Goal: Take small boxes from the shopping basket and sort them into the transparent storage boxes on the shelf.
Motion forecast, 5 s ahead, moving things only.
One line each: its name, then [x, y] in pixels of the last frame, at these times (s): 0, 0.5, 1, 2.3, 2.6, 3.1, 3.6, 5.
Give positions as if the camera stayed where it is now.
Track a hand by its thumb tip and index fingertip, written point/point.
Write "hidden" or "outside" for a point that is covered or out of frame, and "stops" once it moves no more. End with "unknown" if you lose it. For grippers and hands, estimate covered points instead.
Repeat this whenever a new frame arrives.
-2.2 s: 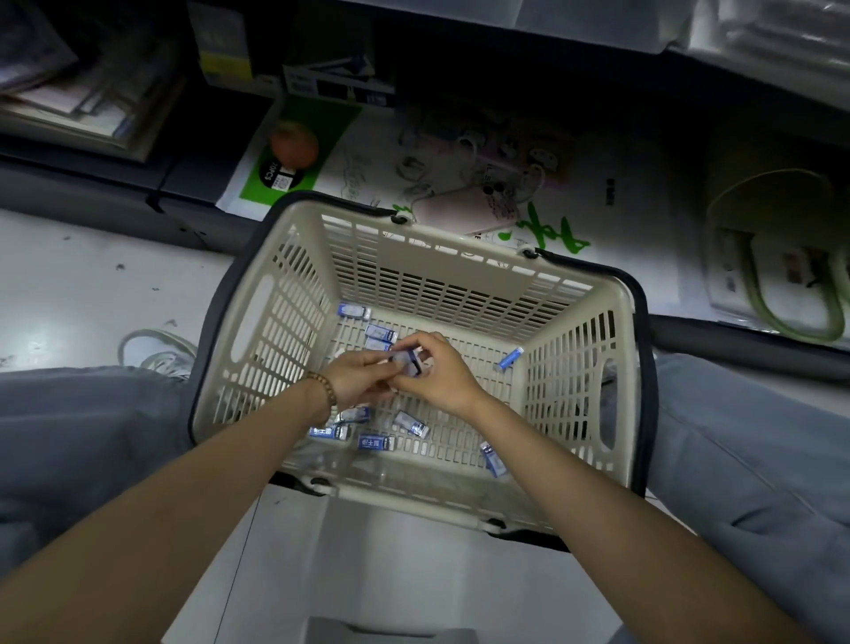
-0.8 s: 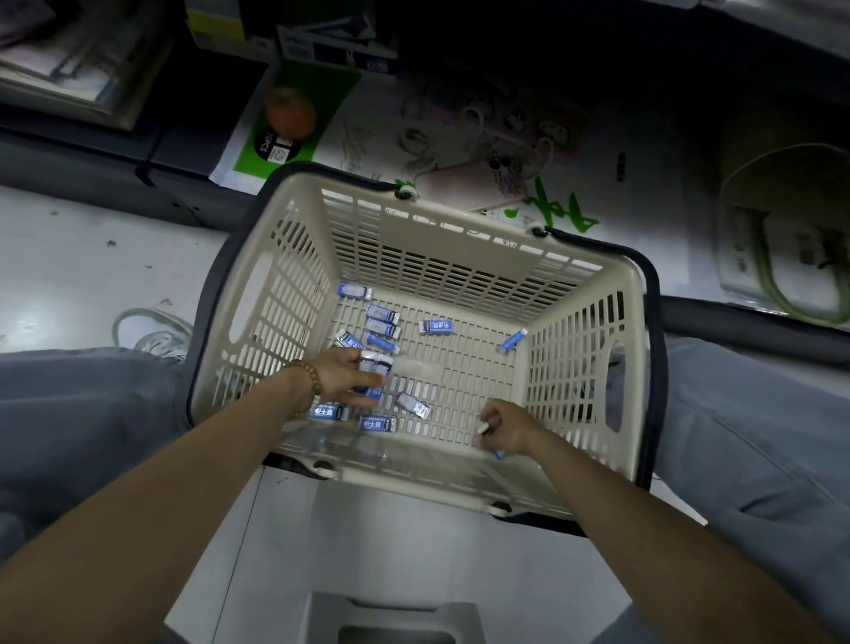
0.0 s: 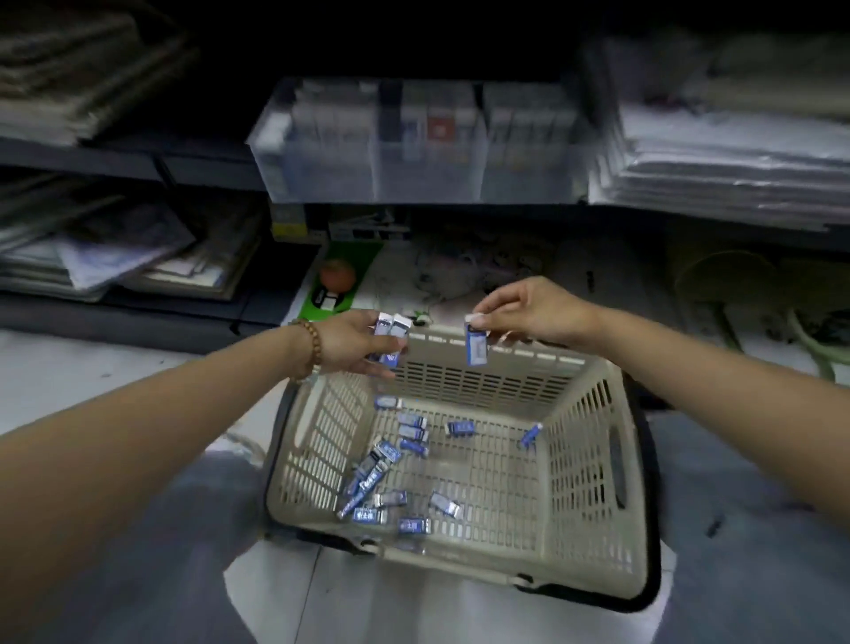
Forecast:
small blue and white box: [381, 336] [442, 256] [449, 245] [317, 102] [311, 135] hidden hidden hidden
small blue and white box: [396, 340] [448, 255] [454, 247] [317, 102] [311, 135] hidden hidden hidden
small blue and white box: [475, 341] [477, 241] [471, 231] [278, 69] [272, 113] hidden hidden hidden
small blue and white box: [446, 506] hidden hidden hidden hidden hidden hidden [424, 464]
left hand: [406, 341]/[408, 344] [463, 216]/[481, 236] [473, 274]/[462, 249] [247, 105]/[259, 112] [253, 121]/[274, 131] [262, 122]/[281, 125] [273, 142]/[275, 134] [411, 436]/[411, 457]
right hand: [469, 321]/[471, 321] [481, 231]/[472, 229] [476, 234]/[468, 226] [316, 94]/[331, 79] [300, 143]/[320, 124] [286, 139]/[306, 157] [288, 122]/[313, 143] [427, 478]/[431, 465]

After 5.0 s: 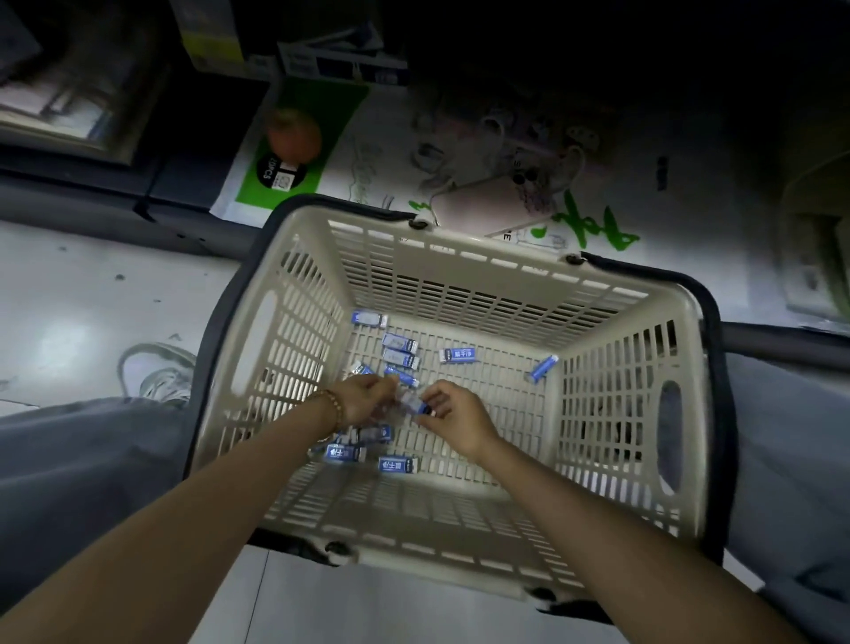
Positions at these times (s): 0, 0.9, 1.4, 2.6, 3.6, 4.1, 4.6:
small blue and white box: [413, 401] [348, 357] [375, 376] [384, 80] hidden outside outside
small blue and white box: [458, 355] [409, 359] [378, 374] [466, 106] hidden outside outside
left hand: [399, 375]/[397, 398] [353, 358]/[352, 357] [384, 365]/[386, 381] [366, 20]/[429, 50] unknown
right hand: [417, 421]/[421, 405] [425, 360]/[426, 359] [429, 357]/[433, 346] [512, 29]/outside unknown

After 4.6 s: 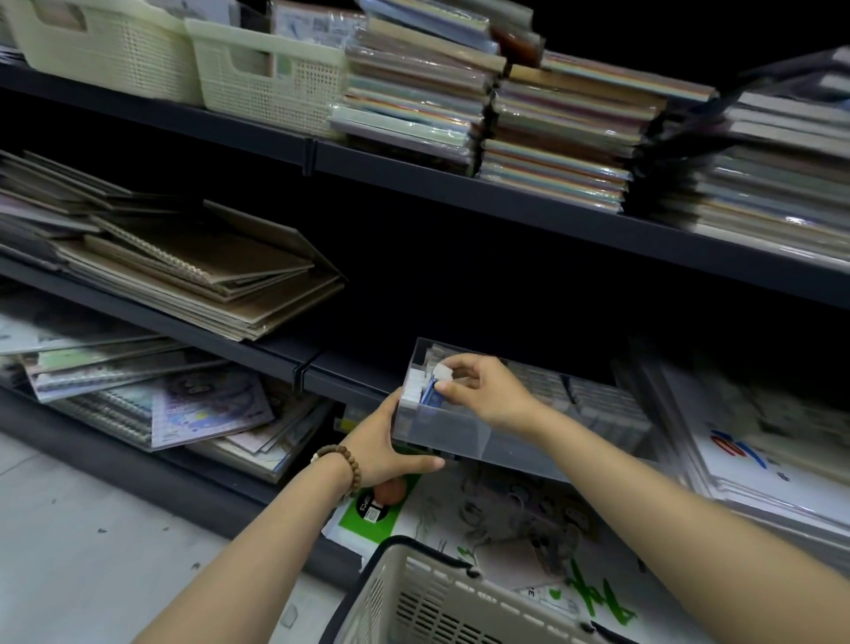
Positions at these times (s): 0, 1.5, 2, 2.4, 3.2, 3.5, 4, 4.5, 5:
small blue and white box: outside outside outside outside outside outside outside [517, 561] [556, 569]
small blue and white box: outside outside outside outside outside outside outside [503, 594] [541, 566]
small blue and white box: outside outside outside outside outside outside outside [597, 598] [600, 576]
left hand: [444, 461]/[423, 385] outside outside outside outside outside outside [522, 557]/[530, 571] [553, 544]/[567, 552]
right hand: [435, 384]/[436, 367] outside outside outside outside outside outside [582, 597]/[577, 561] [605, 549]/[595, 544]

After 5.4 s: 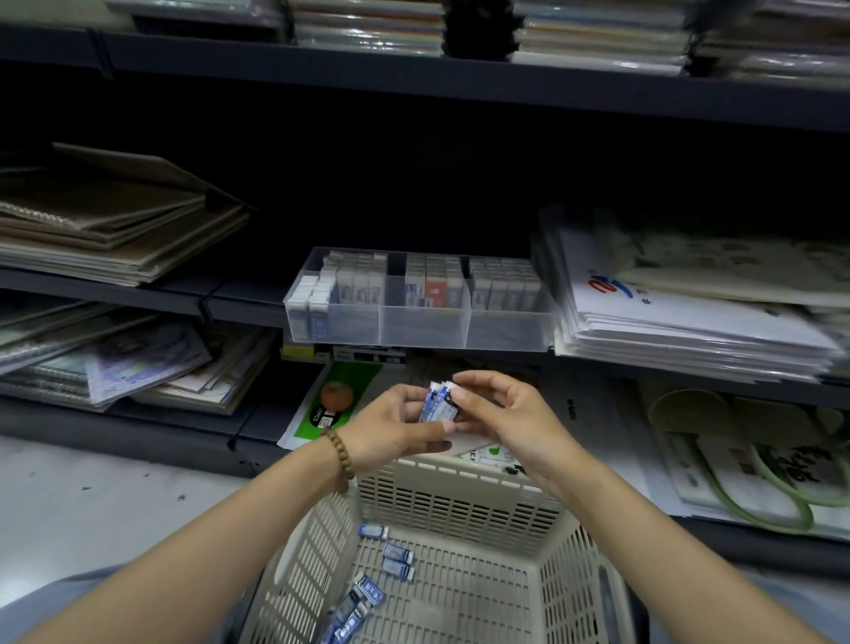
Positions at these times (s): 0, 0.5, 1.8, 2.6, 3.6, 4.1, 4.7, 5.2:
small blue and white box: [436, 404] [404, 327] [330, 297] hidden hidden hidden hidden hidden
small blue and white box: [433, 404] [399, 325] [320, 295] hidden hidden hidden hidden hidden
small blue and white box: [444, 405] [409, 330] [332, 298] hidden hidden hidden hidden hidden
small blue and white box: hidden hidden hidden hidden outside outside outside [318, 561]
left hand: [451, 429]/[444, 400] [416, 350]/[407, 324] [284, 280]/[298, 279] [297, 404]/[293, 387] [256, 545]/[264, 559] [262, 551]/[267, 568] [272, 532]/[273, 531] [314, 549]/[314, 567]
right hand: [450, 392]/[447, 380] [431, 333]/[416, 323] [342, 286]/[358, 293] [349, 337]/[335, 334] outside/[342, 638] outside outside [346, 542]/[334, 545]

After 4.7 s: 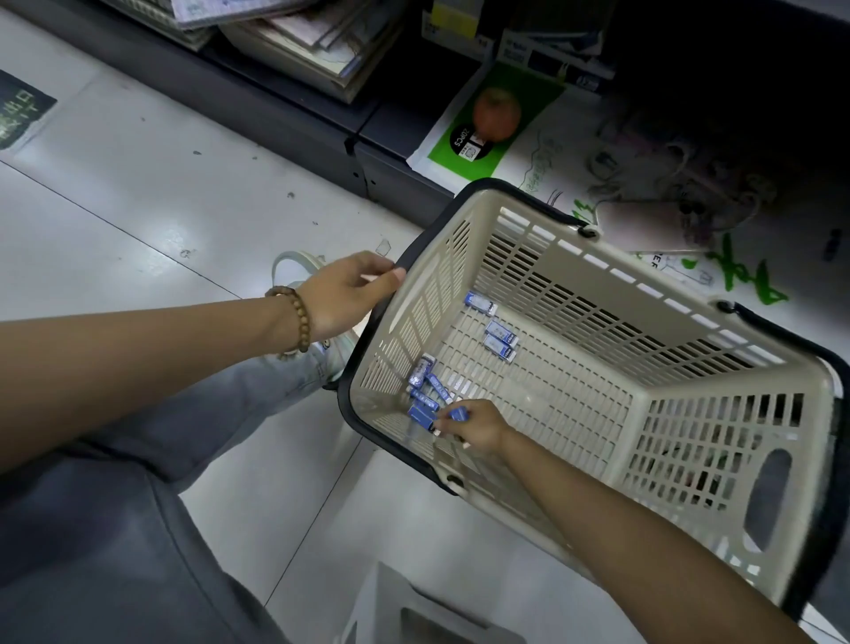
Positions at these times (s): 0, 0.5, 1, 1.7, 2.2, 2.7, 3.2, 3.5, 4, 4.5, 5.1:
small blue and white box: [454, 414] [459, 323] [438, 306] [409, 302] [428, 274] [835, 88] outside outside hidden outside outside
small blue and white box: hidden [531, 348] [488, 333] [422, 310] [440, 283] [820, 95] outside outside hidden outside outside
small blue and white box: hidden [488, 451] [488, 451] [488, 451] [492, 449] outside hidden hidden hidden hidden outside
left hand: [403, 269]/[399, 267] [457, 309]/[451, 327] [449, 272]/[458, 302] [425, 315]/[431, 313] [462, 290]/[463, 289] outside outside outside unknown
right hand: [436, 424]/[437, 422] [496, 314]/[479, 311] [482, 338]/[465, 309] [488, 430]/[489, 418] [484, 434]/[476, 422] outside outside outside unknown

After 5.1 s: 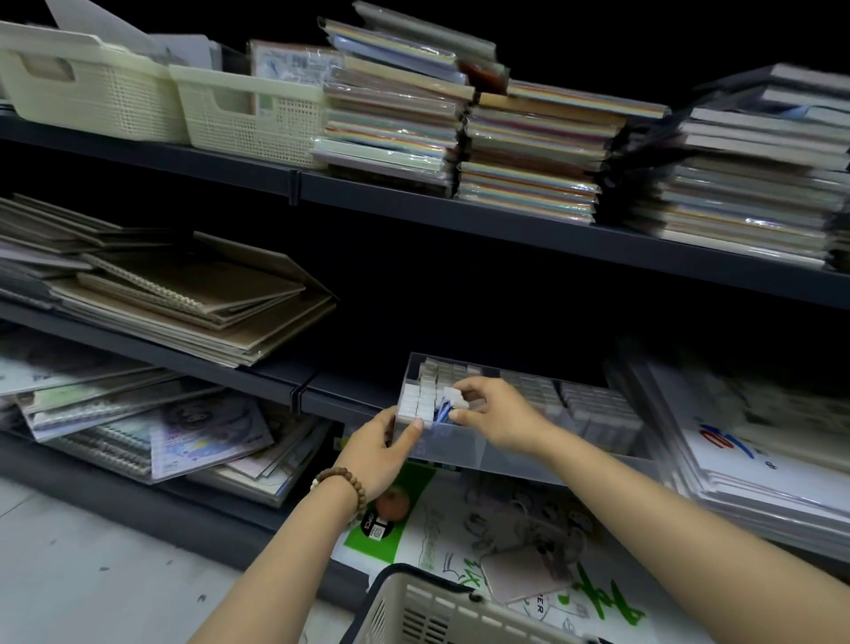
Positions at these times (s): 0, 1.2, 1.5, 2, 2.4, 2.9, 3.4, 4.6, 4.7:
small blue and white box: outside outside outside outside outside outside outside [390, 590] [429, 584]
small blue and white box: outside outside outside outside outside outside outside [398, 596] [442, 590]
small blue and white box: outside outside outside outside outside outside outside [454, 605] [489, 600]
left hand: [420, 418]/[417, 409] outside/[408, 606] outside/[347, 641] outside outside [325, 626]/[324, 642] outside [401, 560]/[403, 551] [439, 543]/[454, 554]
right hand: [448, 411]/[452, 380] outside outside outside outside outside outside/[362, 641] [464, 574]/[457, 573] [491, 557]/[483, 556]

